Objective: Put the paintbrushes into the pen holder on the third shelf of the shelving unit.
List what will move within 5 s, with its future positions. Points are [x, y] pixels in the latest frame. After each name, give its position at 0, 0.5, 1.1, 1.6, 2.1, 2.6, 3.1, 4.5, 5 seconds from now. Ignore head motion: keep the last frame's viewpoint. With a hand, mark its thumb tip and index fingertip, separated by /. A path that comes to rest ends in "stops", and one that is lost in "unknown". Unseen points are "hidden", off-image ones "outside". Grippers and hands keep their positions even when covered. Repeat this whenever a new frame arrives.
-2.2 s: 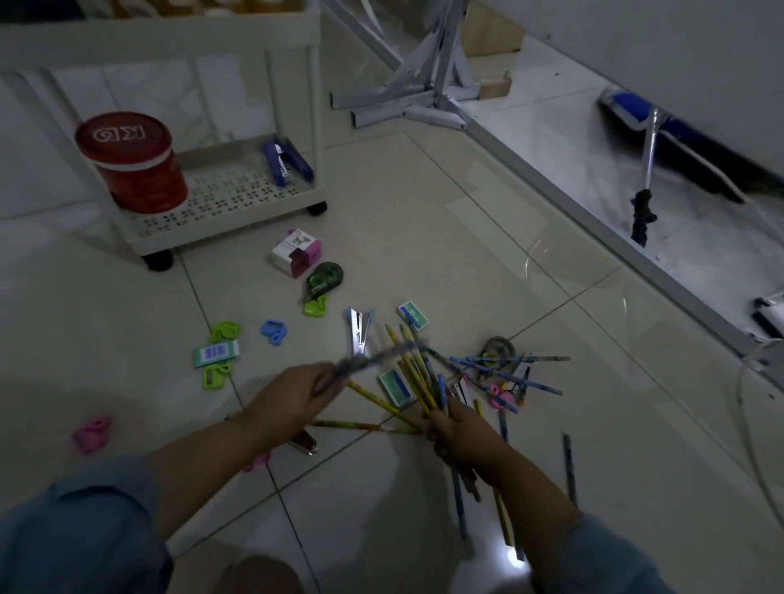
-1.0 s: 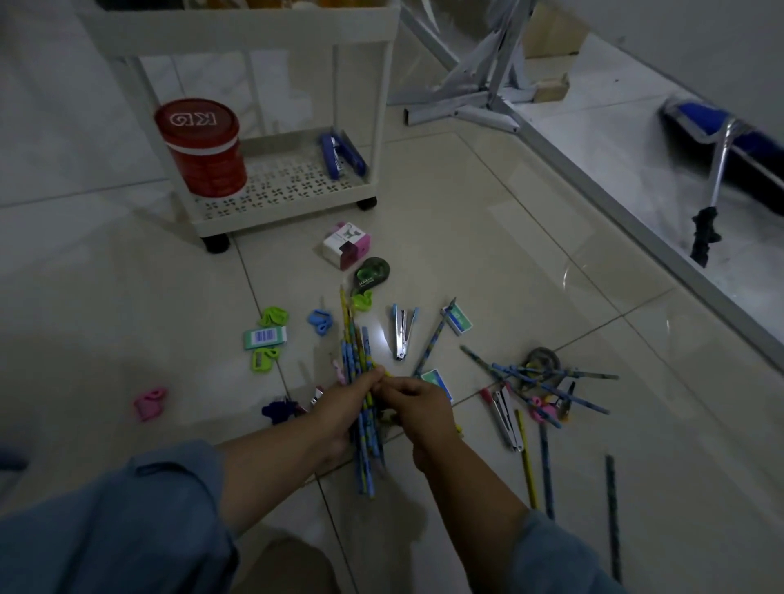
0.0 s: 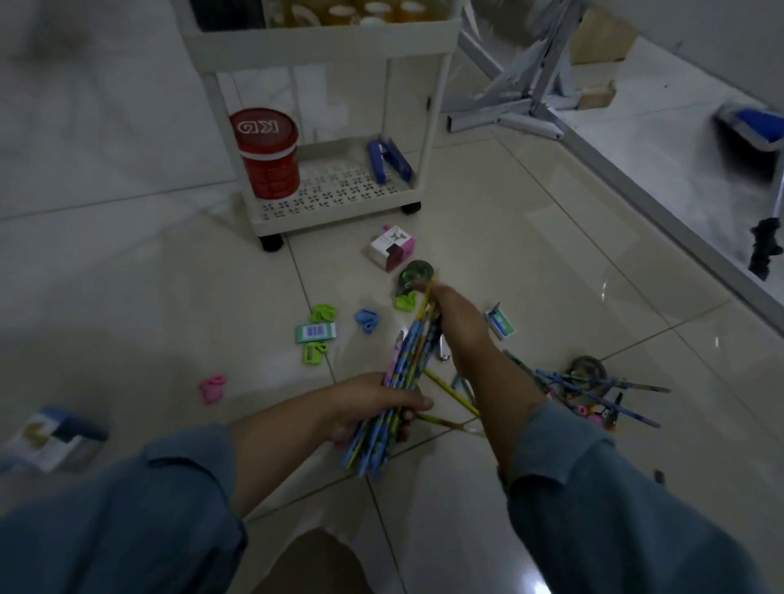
bundle of mostly blue pencils: [397, 386] [367, 390] [341, 353] [354, 14] outside outside outside hidden hidden
left hand: [433, 402]/[413, 402] [404, 396]/[378, 396] [367, 369]/[365, 362] outside outside outside [452, 376]/[462, 338] [483, 356]/[471, 349] [474, 347]/[466, 356]
right hand: [432, 285]/[411, 283] [396, 276]/[381, 274] [330, 312]/[322, 326] outside outside outside [531, 339]/[522, 331] [597, 496]/[593, 476] [579, 416]/[591, 370]

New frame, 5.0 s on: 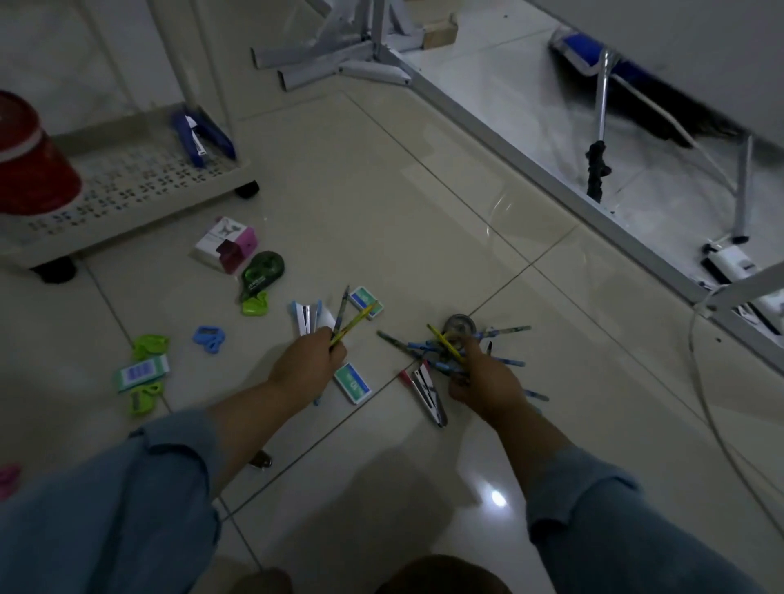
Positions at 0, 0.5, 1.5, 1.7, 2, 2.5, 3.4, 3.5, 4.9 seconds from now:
bundle of yellow, pink and blue pencils: [337, 337] [273, 347] outside outside outside [109, 556] [45, 492] [38, 475] [100, 484]
left hand: [335, 339]/[327, 352] [276, 358]/[281, 382] outside outside outside [95, 529]/[123, 521] [27, 448]/[23, 467] [8, 431]/outside [148, 472]/[126, 479]
right hand: [453, 379]/[458, 329] [447, 357]/[447, 345] [111, 538]/[114, 560] [139, 526]/[139, 549] [148, 511]/[145, 516] [71, 490]/[87, 514] [190, 438]/[165, 454] [195, 440]/[155, 476] [28, 400]/[87, 363]

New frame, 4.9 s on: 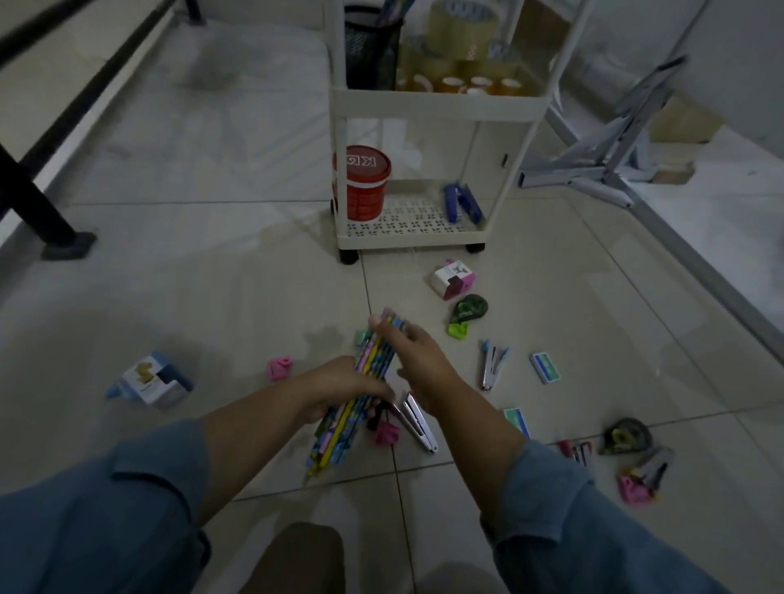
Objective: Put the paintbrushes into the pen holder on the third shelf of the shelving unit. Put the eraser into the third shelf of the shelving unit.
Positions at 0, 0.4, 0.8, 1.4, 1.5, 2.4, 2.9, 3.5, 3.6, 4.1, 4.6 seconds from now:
bundle of yellow, pink and blue pencils: [359, 392] [363, 332] [421, 250] [451, 28] [454, 6] outside outside stops
left hand: [395, 399]/[385, 395] [382, 355]/[375, 350] [430, 277]/[415, 273] [348, 51]/outside [349, 60]/outside [354, 63]/outside [375, 59]/outside [436, 78]/[428, 89] [429, 74]/[424, 83] [430, 85]/[418, 82] [428, 70]/[422, 70]
right hand: [374, 319]/[385, 315] [369, 279]/[364, 285] [428, 198]/[431, 211] outside/[487, 3] outside outside outside [459, 79]/[488, 67] [466, 79]/[491, 66] [466, 93]/[491, 77] [494, 70]/[508, 72]

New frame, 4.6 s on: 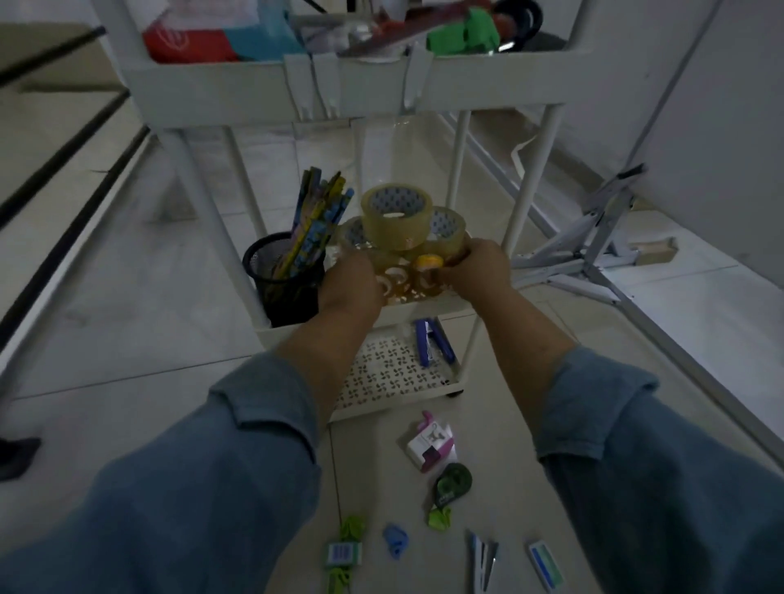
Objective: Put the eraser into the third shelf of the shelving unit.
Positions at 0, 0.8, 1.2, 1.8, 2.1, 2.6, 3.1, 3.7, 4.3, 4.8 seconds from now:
small amber tape roll: hidden [445, 206] [445, 206] [445, 206] [445, 206] [445, 206] [352, 509] [439, 258] [450, 258] [453, 260]
right hand: [432, 270]/[450, 263] [441, 269]/[451, 272] [437, 262]/[437, 272] [430, 262]/[432, 263] [436, 268]/[434, 269] [417, 425]/[410, 415] [374, 517]/[367, 517] [443, 267]/[444, 254] [453, 262]/[453, 259] [496, 548]/[494, 528]

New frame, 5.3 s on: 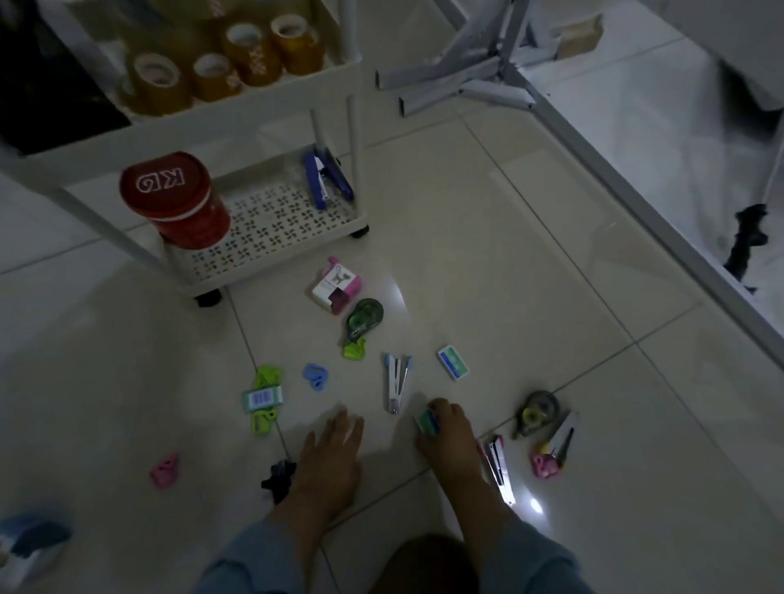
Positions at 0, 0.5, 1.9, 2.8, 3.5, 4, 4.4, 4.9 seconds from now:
green and blue eraser: [428, 423] [449, 357] [214, 53] [216, 86] hidden hidden [297, 65] [297, 65]
green and blue eraser: [453, 361] [453, 360] [249, 82] [244, 102] hidden hidden [296, 72] [296, 72]
left hand: [354, 456]/[359, 410] [351, 455]/[357, 412] [198, 147]/[165, 69] [196, 147]/[164, 67] [194, 167]/[163, 67] [196, 165]/[162, 66] [203, 163]/[164, 65] [229, 310]/[216, 263]
right hand: [420, 433]/[426, 406] [448, 367]/[454, 345] [244, 73]/[214, 51] [228, 79]/[228, 78] [216, 94]/[229, 76] [266, 56]/[277, 13] [276, 37]/[272, 46] [331, 332]/[321, 328]

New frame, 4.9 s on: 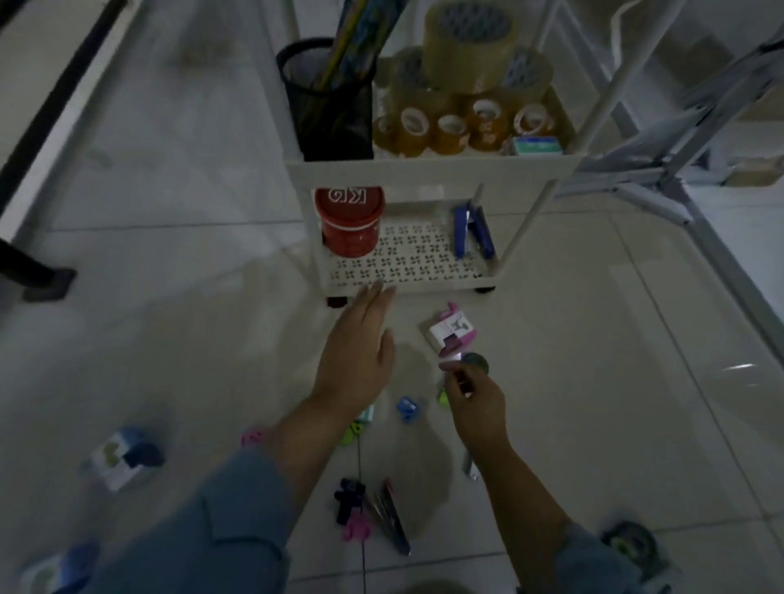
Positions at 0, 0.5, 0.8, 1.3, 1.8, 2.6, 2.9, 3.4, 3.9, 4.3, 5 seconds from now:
green eraser with barcode: [366, 413] [360, 411] [365, 410] [358, 441] [425, 333] [531, 111] [505, 126] [482, 137] [476, 146] [482, 148] [495, 153]
left hand: [390, 327]/[391, 282] [364, 419]/[363, 395] [358, 412]/[361, 388] [347, 441]/[356, 431] [385, 315]/[386, 286] [422, 197]/[427, 131] [422, 201]/[428, 129] [423, 204]/[427, 130] [422, 206]/[427, 131] [419, 208]/[426, 131] [457, 271]/[456, 214]
right hand: [451, 376]/[441, 369] [415, 476]/[404, 443] [421, 477]/[405, 440] [388, 440]/[382, 425] [430, 330]/[438, 298] [552, 99]/[550, 81] [523, 123]/[518, 109] [499, 120]/[493, 102] [501, 122]/[514, 115] [451, 116]/[478, 139] [520, 353]/[512, 342]

